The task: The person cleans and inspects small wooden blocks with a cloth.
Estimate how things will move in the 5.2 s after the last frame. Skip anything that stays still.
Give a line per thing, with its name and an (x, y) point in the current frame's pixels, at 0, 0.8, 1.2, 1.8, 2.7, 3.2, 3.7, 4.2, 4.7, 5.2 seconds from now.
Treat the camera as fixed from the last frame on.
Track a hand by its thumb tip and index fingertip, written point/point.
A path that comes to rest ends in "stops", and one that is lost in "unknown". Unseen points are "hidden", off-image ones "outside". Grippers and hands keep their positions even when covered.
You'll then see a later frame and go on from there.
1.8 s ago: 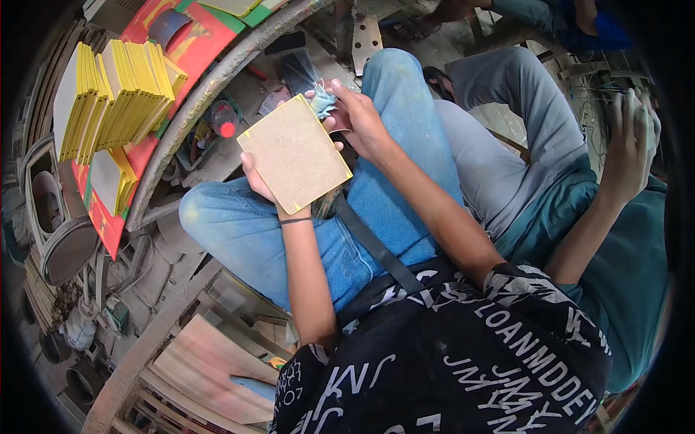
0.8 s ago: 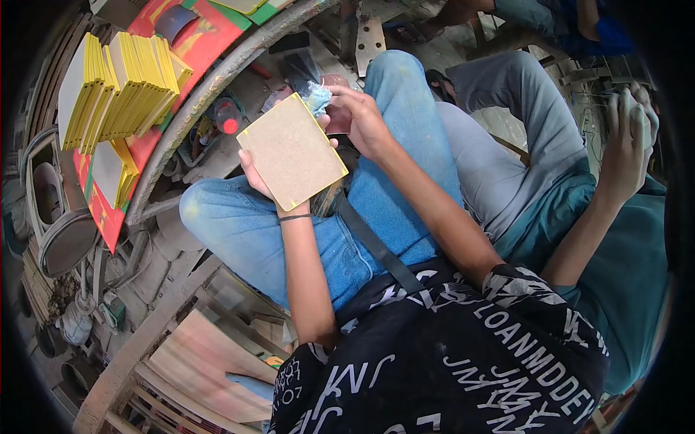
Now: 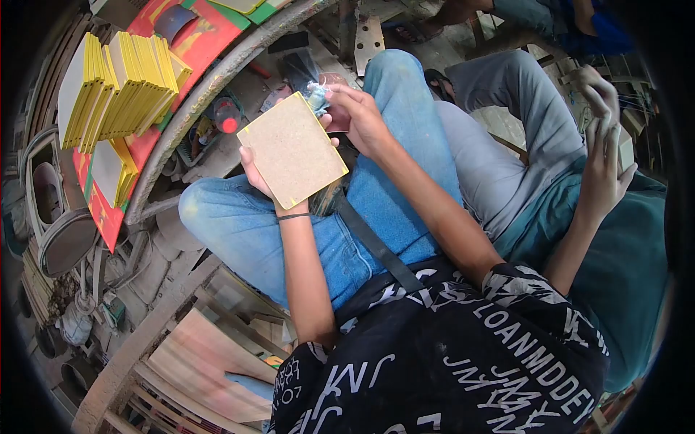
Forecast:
small light blue cloth: (317, 98) (325, 103) (325, 102) (329, 105) (328, 107) stops
left hand: (240, 149)/(285, 101) (244, 147)/(290, 100) (244, 146)/(290, 99) (249, 142)/(295, 101) stops
right hand: (328, 90)/(317, 93) (331, 99)/(321, 93) (334, 96)/(325, 91) (333, 97)/(327, 94) (334, 101)/(326, 96) (337, 99)/(326, 96) (333, 103)/(321, 97) (329, 104)/(324, 98) stops

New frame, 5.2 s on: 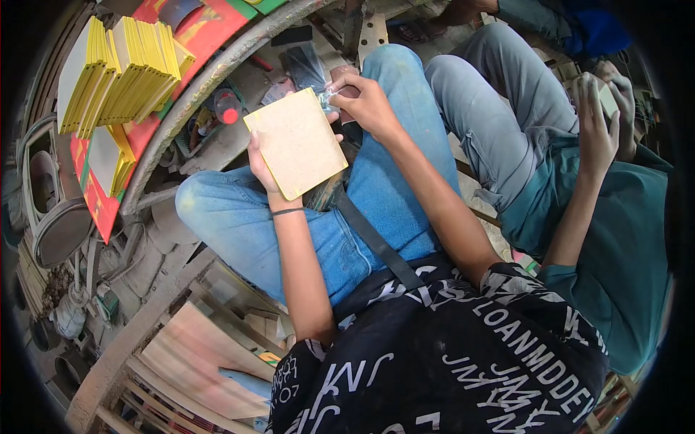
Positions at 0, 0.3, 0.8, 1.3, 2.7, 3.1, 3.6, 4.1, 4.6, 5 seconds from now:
left hand: (251, 130)/(295, 93) (251, 131)/(295, 95) (250, 134)/(280, 104) (243, 137)/(287, 96) (244, 138)/(281, 105) (246, 136)/(293, 103) (236, 139)/(277, 107) (236, 137)/(288, 100) (249, 133)/(301, 102) (246, 134)/(297, 102)
right hand: (330, 99)/(330, 94) (329, 97)/(331, 96) (330, 99)/(328, 97) (330, 101)/(321, 99) (331, 106)/(327, 105) (330, 112)/(327, 109) (326, 126)/(326, 125) (331, 102)/(319, 91) (328, 101)/(327, 97) (331, 100)/(325, 98)

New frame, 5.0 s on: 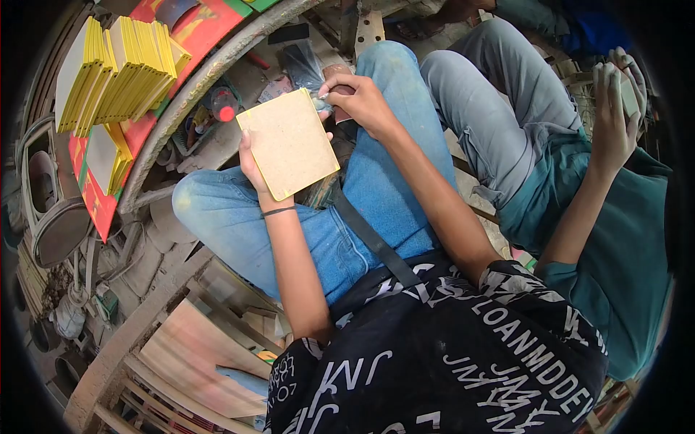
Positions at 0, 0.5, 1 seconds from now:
left hand: (241, 131)/(292, 99) (235, 134)/(272, 105) (242, 129)/(293, 98)

